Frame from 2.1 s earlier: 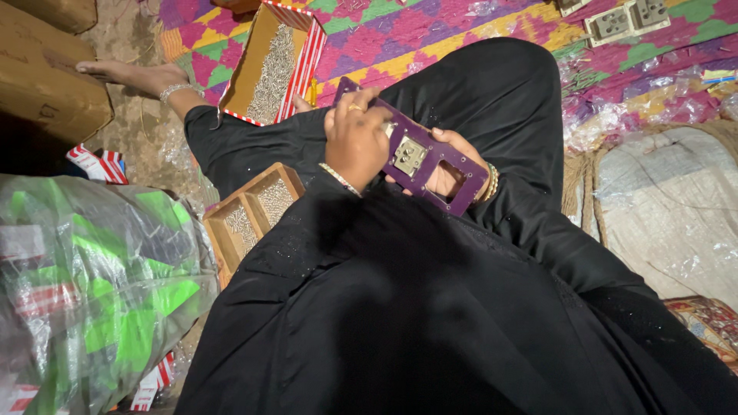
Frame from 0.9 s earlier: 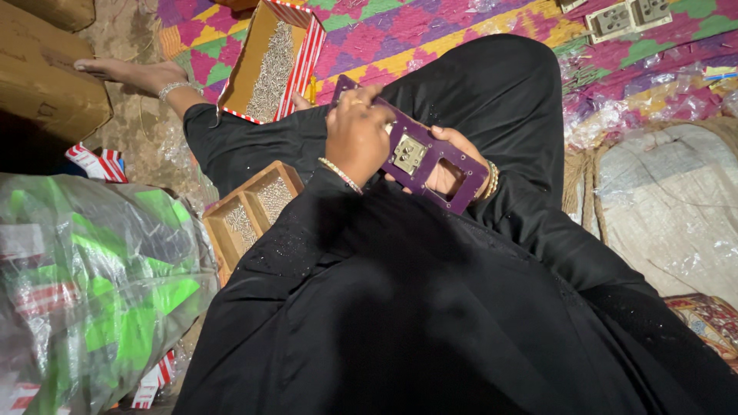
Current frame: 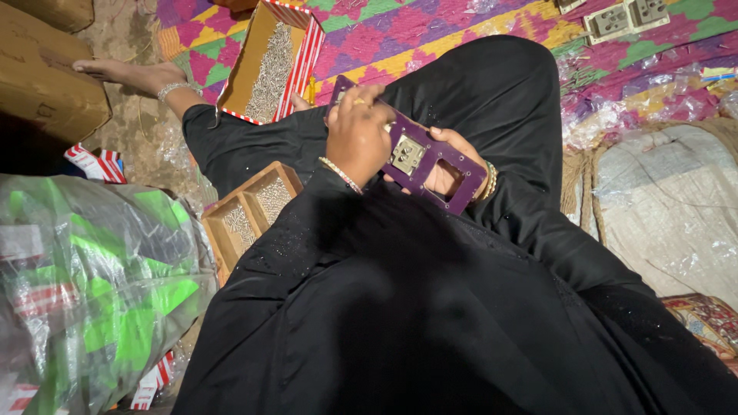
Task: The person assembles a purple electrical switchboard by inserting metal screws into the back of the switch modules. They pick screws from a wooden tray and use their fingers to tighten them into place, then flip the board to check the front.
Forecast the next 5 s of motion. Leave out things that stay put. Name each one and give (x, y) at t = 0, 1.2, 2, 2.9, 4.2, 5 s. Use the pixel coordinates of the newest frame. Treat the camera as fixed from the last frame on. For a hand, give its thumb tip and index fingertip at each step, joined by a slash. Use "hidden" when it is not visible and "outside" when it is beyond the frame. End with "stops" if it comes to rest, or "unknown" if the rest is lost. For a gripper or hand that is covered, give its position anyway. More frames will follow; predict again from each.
purple switchboard: (407, 146) (332, 109) (334, 121) (341, 123) (348, 125) (364, 132)
left hand: (381, 127)/(391, 121) (359, 160)/(371, 151) (357, 160)/(364, 153) (361, 163)/(367, 151) (366, 163)/(372, 154) (379, 153)/(383, 152)
right hand: (432, 131)/(393, 133) (363, 175)/(331, 118) (375, 170)/(364, 105) (376, 159)/(371, 120) (376, 187)/(366, 139) (393, 181)/(362, 134)

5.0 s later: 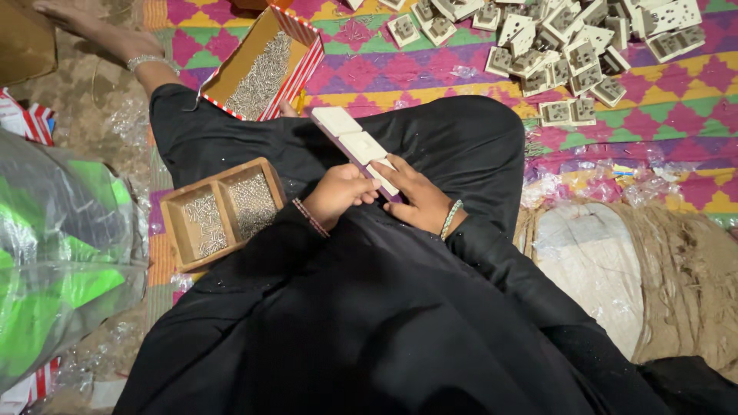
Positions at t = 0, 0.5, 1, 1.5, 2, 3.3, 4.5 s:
purple switchboard: (370, 160) (381, 150) (381, 165) (389, 165) (395, 165) (399, 173) (397, 175)
left hand: (375, 182)/(377, 182) (285, 160)/(281, 153) (260, 204)/(256, 199) (252, 210)/(247, 209) (248, 216)/(244, 217) (373, 164)/(371, 162) (387, 158)/(387, 159)
right hand: (391, 210)/(375, 162) (407, 183)/(390, 152) (411, 174)/(379, 149) (422, 172)/(389, 154) (431, 169)/(393, 158) (430, 172)/(392, 162) (427, 175)/(390, 159)

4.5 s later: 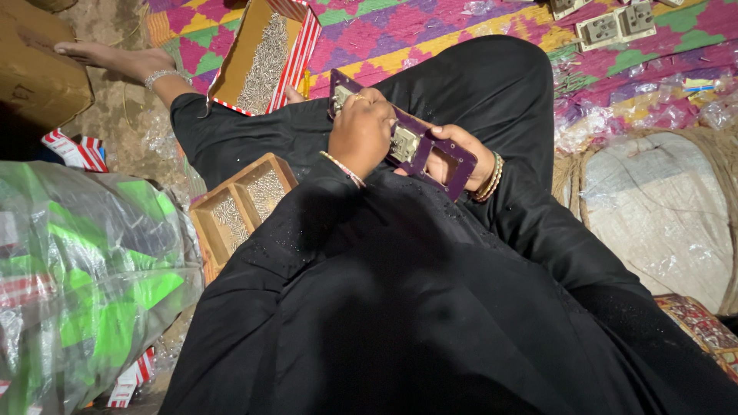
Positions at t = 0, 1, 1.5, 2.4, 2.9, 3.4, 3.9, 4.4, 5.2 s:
left hand: (389, 119)/(390, 120) (386, 129)/(397, 123) (384, 129)/(397, 123) (265, 180)/(262, 170) (291, 201)/(290, 195) (268, 183)/(266, 182) (384, 147)/(379, 145) (399, 142)/(401, 140) (405, 141)/(406, 139)
right hand: (431, 130)/(391, 120) (431, 130)/(390, 119) (431, 131)/(391, 119) (435, 132)/(393, 125) (433, 128)/(392, 128) (431, 128)/(392, 121) (432, 136)/(409, 128) (435, 137)/(420, 138) (433, 136)/(418, 134)

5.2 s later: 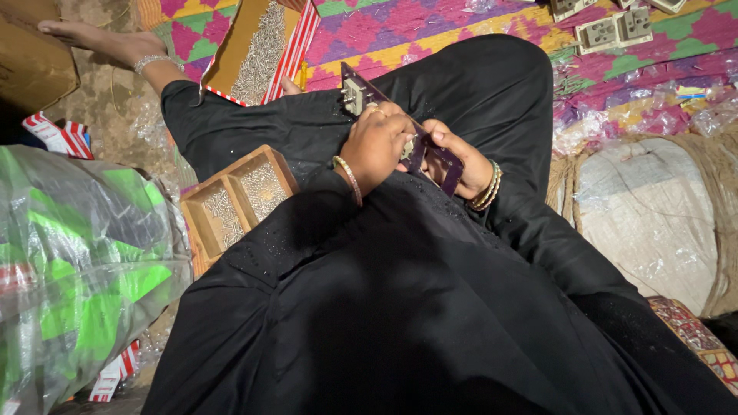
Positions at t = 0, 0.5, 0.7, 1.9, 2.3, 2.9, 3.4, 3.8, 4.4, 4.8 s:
purple switchboard: (404, 130) (403, 130) (404, 130) (404, 131) (403, 131) (400, 130) (394, 121) (390, 104) (429, 128) (451, 129)
left hand: (408, 136)/(410, 134) (410, 141)/(409, 130) (414, 141)/(412, 131) (402, 145)/(416, 134) (400, 148)/(416, 135) (367, 136)/(379, 119) (286, 156)/(283, 142) (243, 170)/(239, 164) (260, 170)/(252, 175) (389, 145)/(388, 140)
right hand: (437, 132)/(422, 130) (437, 133)/(423, 133) (436, 134)/(423, 131) (436, 134)/(422, 131) (436, 134)/(421, 131) (438, 130)/(420, 132) (441, 128)/(404, 114) (427, 139)/(417, 122) (459, 194)/(457, 159) (468, 202)/(466, 151)

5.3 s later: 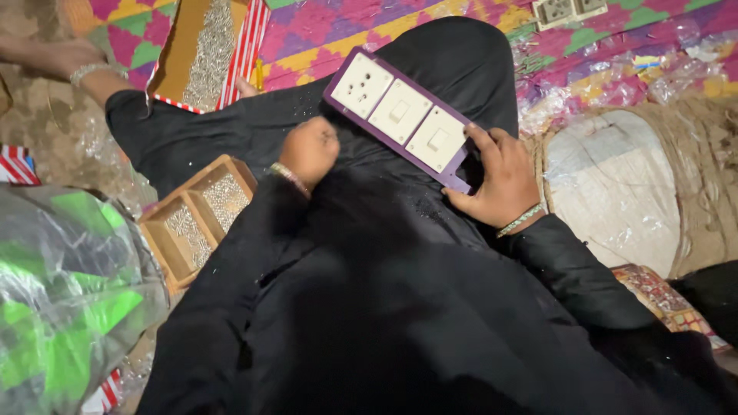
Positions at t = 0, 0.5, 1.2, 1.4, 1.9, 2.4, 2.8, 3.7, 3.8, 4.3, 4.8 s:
purple switchboard: (416, 127) (385, 142) (375, 157) (373, 157) (367, 158) stops
left hand: (336, 137)/(334, 133) (361, 132)/(366, 125) (373, 146)/(378, 137) (374, 144)/(381, 139) (371, 140)/(373, 117) (236, 208)/(228, 200) (246, 205)/(242, 201) (247, 199)/(246, 196) (242, 197)/(241, 197) (187, 229)/(181, 219) (190, 211)/(184, 207)
right hand: (450, 191)/(472, 125) (431, 195)/(439, 138) (423, 198)/(417, 155) (424, 198)/(416, 159) (419, 201)/(423, 171) (417, 205)/(428, 177) (423, 205)/(428, 180) (426, 198)/(430, 181) (425, 198)/(430, 181) (424, 188)/(431, 176) (426, 195)/(431, 179)

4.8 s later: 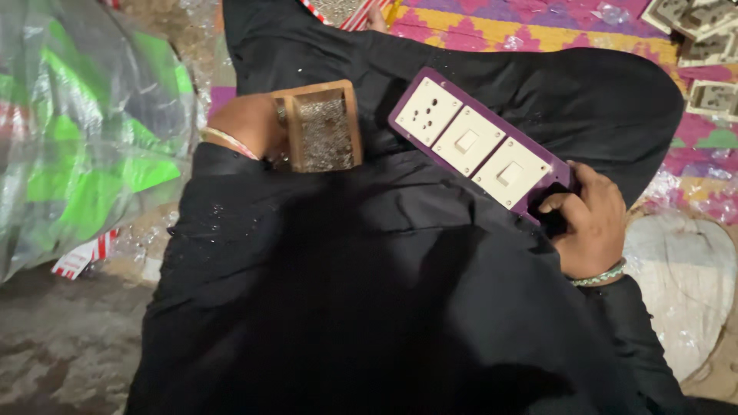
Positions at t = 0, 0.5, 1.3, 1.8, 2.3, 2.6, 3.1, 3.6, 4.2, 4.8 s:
purple switchboard: (488, 156) (495, 148) (483, 116) (481, 122) (482, 126) (484, 120) (474, 129) (462, 161) (470, 171) (506, 127)
left hand: (277, 126)/(271, 119) (336, 58)/(326, 47) outside outside outside (359, 13)/(364, 7) (450, 82)/(454, 75) (513, 176)/(521, 166) (512, 203)/(528, 181) (510, 207)/(518, 206)
right hand: (533, 219)/(550, 206) (523, 215)/(558, 199) (505, 177)/(538, 159) (503, 182)/(534, 163) (508, 186)/(534, 166) (510, 185)/(538, 162) (503, 202)/(537, 179) (496, 239)/(531, 216) (494, 238)/(534, 219) (497, 215)/(560, 206)

